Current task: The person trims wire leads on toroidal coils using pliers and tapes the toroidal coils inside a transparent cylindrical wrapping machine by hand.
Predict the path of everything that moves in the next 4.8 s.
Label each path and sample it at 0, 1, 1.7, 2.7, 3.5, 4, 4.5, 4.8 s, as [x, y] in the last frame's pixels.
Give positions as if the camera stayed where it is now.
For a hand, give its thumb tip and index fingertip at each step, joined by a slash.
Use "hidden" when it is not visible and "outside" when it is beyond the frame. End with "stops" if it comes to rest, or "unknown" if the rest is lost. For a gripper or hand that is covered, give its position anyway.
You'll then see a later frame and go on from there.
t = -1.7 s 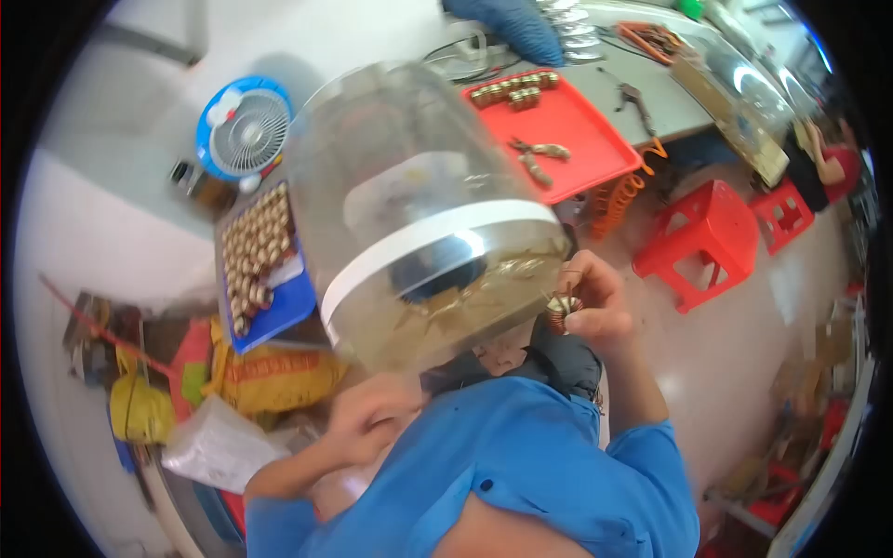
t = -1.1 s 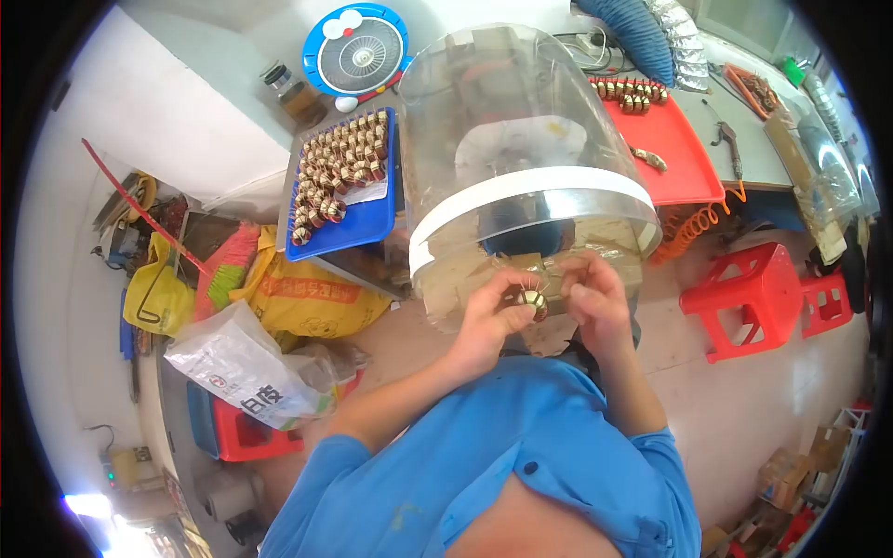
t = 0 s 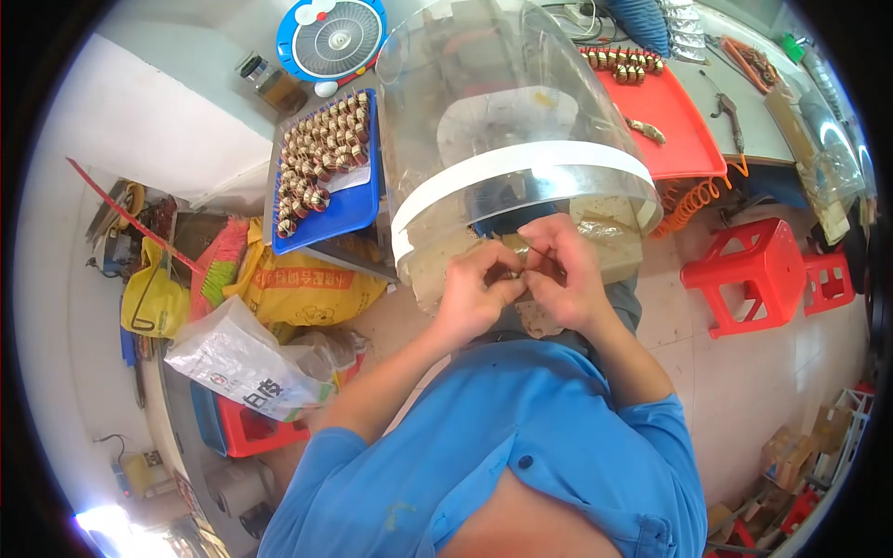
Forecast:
toroidal coil with wire leads: [511, 280] [518, 289] [517, 285] [542, 243] [536, 230] [532, 224] [534, 225] [536, 234]
thin dark hex key: [537, 251] [550, 253] [539, 255] [556, 225] hidden hidden hidden [555, 223]
left hand: [519, 284]/[514, 272] [522, 287]/[518, 282] [524, 295]/[516, 280] [532, 246]/[532, 230] [526, 226]/[517, 217] [518, 214]/[509, 204] [523, 217]/[512, 206] [530, 233]/[520, 214]
right hand: [536, 274]/[530, 235] [538, 275]/[546, 249] [543, 274]/[532, 247] [548, 254]/[555, 219] [541, 232]/[541, 209] [537, 222]/[536, 192] [537, 227]/[541, 203] [545, 237]/[546, 210]

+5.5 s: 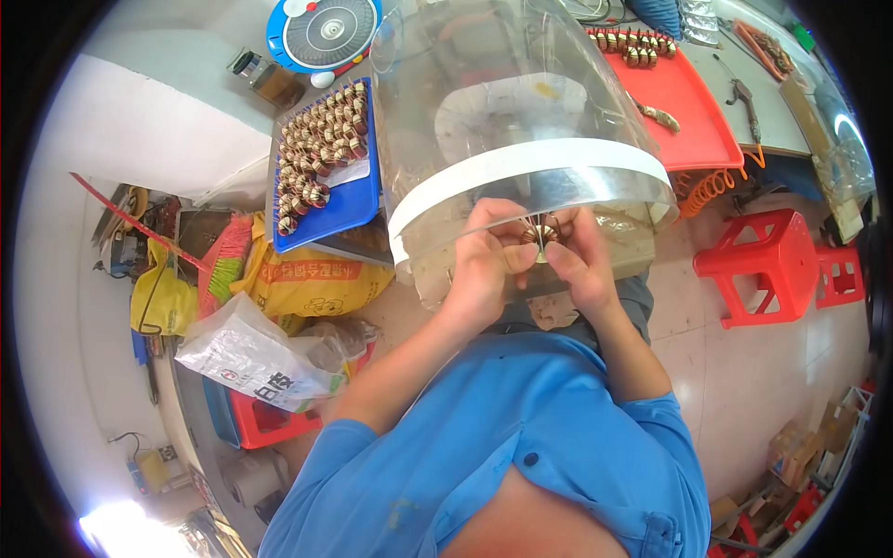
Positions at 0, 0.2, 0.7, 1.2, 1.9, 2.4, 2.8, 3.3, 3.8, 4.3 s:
toroidal coil with wire leads: [539, 241] [538, 242] [537, 234] [532, 225] [536, 231] [539, 233] [531, 228] [528, 222] [541, 247] [532, 257]
left hand: [540, 245]/[519, 210] [534, 245]/[513, 213] [527, 224]/[516, 211] [523, 218]/[511, 203] [525, 228]/[515, 214] [529, 220]/[522, 214] [521, 208]/[515, 206] [515, 198]/[511, 198] [534, 250]/[523, 231] [527, 274]/[523, 231]
right hand: [550, 246]/[555, 229] [549, 244]/[554, 230] [550, 230]/[548, 222] [545, 218]/[541, 197] [544, 232]/[548, 216] [546, 236]/[553, 222] [540, 224]/[547, 216] [536, 216]/[545, 209] [553, 249]/[560, 234] [549, 261]/[542, 244]

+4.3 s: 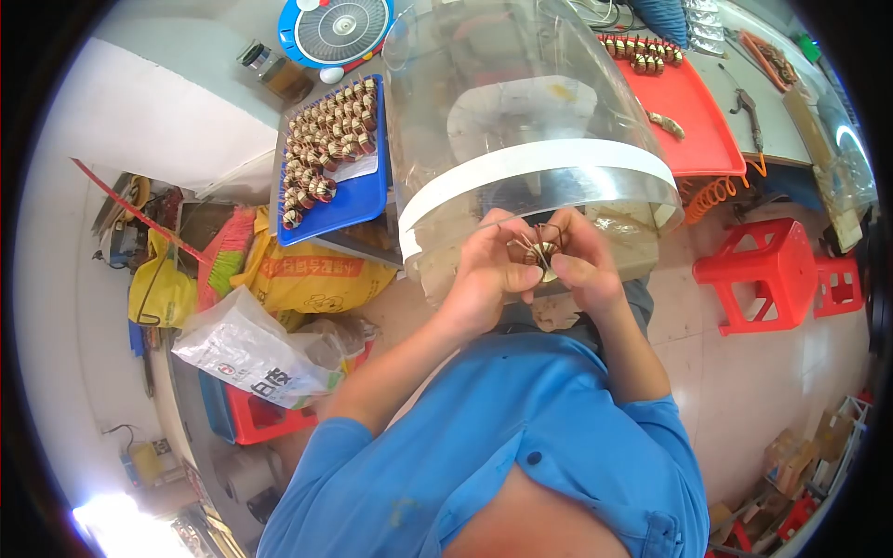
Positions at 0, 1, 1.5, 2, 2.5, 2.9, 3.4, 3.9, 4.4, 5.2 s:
toroidal coil with wire leads: [541, 255] [522, 261] [529, 260] [529, 261] [549, 240] [548, 233] [543, 228] [541, 220] [545, 233] [542, 237]
thin dark hex key: [557, 234] [536, 237] [557, 230] [562, 233] [567, 229] hidden hidden hidden hidden [561, 218]
left hand: [537, 271]/[534, 229] [531, 271]/[526, 235] [529, 268]/[525, 235] [528, 266]/[525, 237] [543, 237]/[536, 211] [535, 221]/[524, 209] [534, 214]/[520, 202] [533, 205]/[518, 194] [539, 229]/[524, 209] [532, 231]/[525, 206]
right hand: [559, 259]/[551, 242] [546, 253]/[535, 231] [547, 251]/[552, 216] [549, 254]/[562, 218] [551, 257]/[559, 229] [552, 240]/[549, 212] [553, 233]/[549, 196] [552, 223]/[550, 185] [553, 248]/[548, 217] [561, 222]/[552, 219]

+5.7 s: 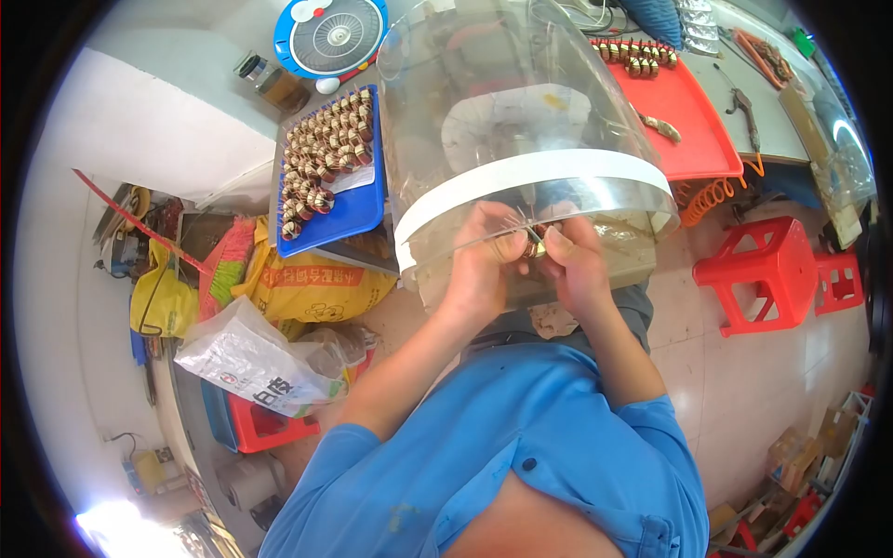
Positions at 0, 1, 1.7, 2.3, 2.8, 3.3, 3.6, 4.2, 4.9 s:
toroidal coil with wire leads: [537, 244] [536, 241] [540, 253] [544, 269] [540, 265] [505, 297] [426, 343] [319, 173] hidden
thin dark hex key: hidden hidden [564, 233] [565, 245] [563, 248] [527, 275] [528, 290] hidden hidden
left hand: [522, 229]/[511, 216] [524, 227]/[512, 211] [542, 264]/[531, 226] [547, 280]/[533, 232] [536, 277]/[530, 227] [509, 302]/[503, 271] [425, 349]/[413, 312] [315, 170]/[315, 162] [414, 70]/[422, 67]
right hand: [552, 226]/[541, 220] [549, 223]/[543, 216] [556, 254]/[551, 236] [561, 277]/[550, 251] [547, 288]/[554, 252] [515, 320]/[523, 276] [533, 320]/[524, 287] [646, 315]/[646, 303] [699, 174]/[690, 170]

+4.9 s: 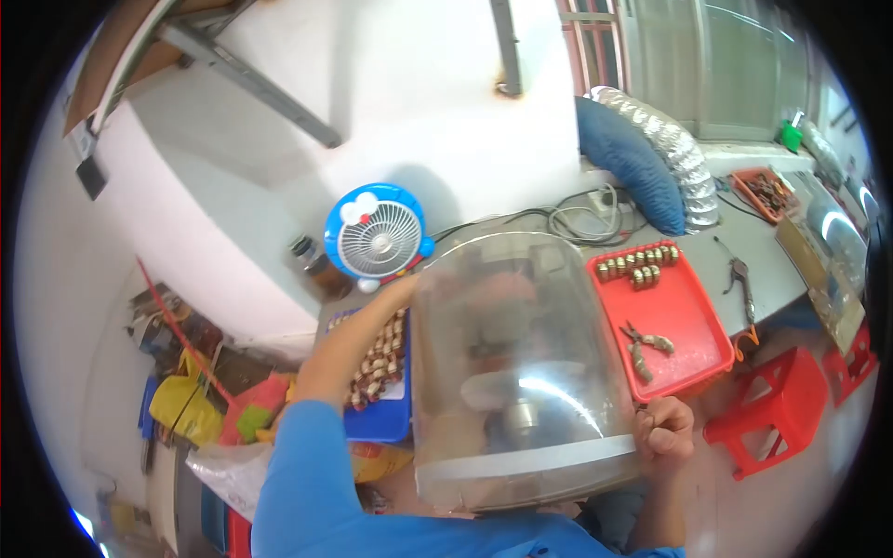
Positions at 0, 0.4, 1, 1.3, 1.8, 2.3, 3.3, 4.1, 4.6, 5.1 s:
left hand: [445, 292]/[452, 288] [415, 273]/[427, 263] outside [506, 475]/[502, 417] [504, 458]/[520, 408] [522, 464]/[518, 407] [528, 436]/[518, 390] [531, 438]/[526, 394] [531, 434]/[533, 401] [532, 435]/[511, 390]
right hand: [657, 435]/[654, 426] [654, 429]/[651, 427] [634, 536]/[636, 522] [596, 489]/[594, 482] [572, 438]/[569, 430] [562, 422]/[560, 410] [554, 406]/[551, 381] [540, 441]/[539, 417] [521, 453]/[522, 450] [547, 425]/[546, 418]

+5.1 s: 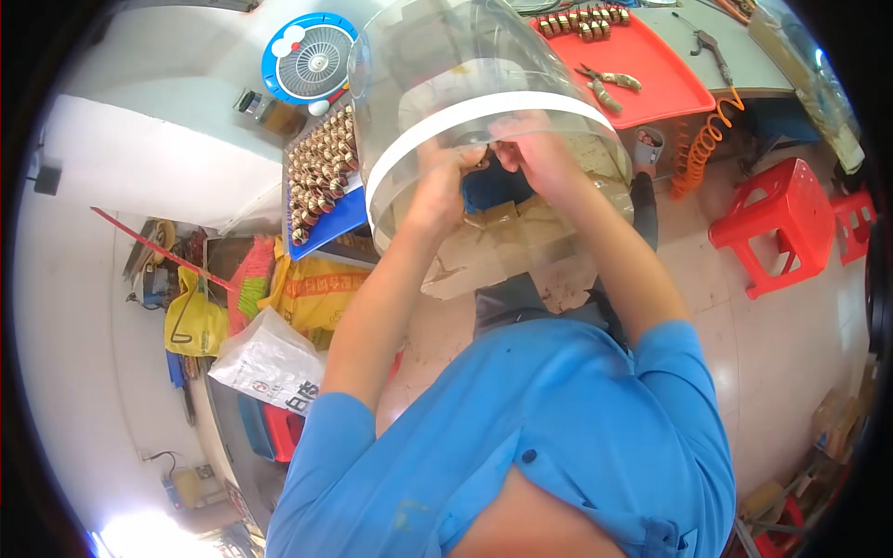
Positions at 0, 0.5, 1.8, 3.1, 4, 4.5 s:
left hand: [482, 146]/[452, 112] [486, 146]/[463, 105] [486, 148]/[459, 108] [474, 150]/[470, 114] [477, 152]/[462, 119] [474, 150]/[452, 113]
right hand: [493, 126]/[491, 121] [517, 122]/[510, 114] [508, 128]/[490, 93] [485, 130]/[481, 124] [462, 76]/[465, 79] [482, 99]/[479, 88]

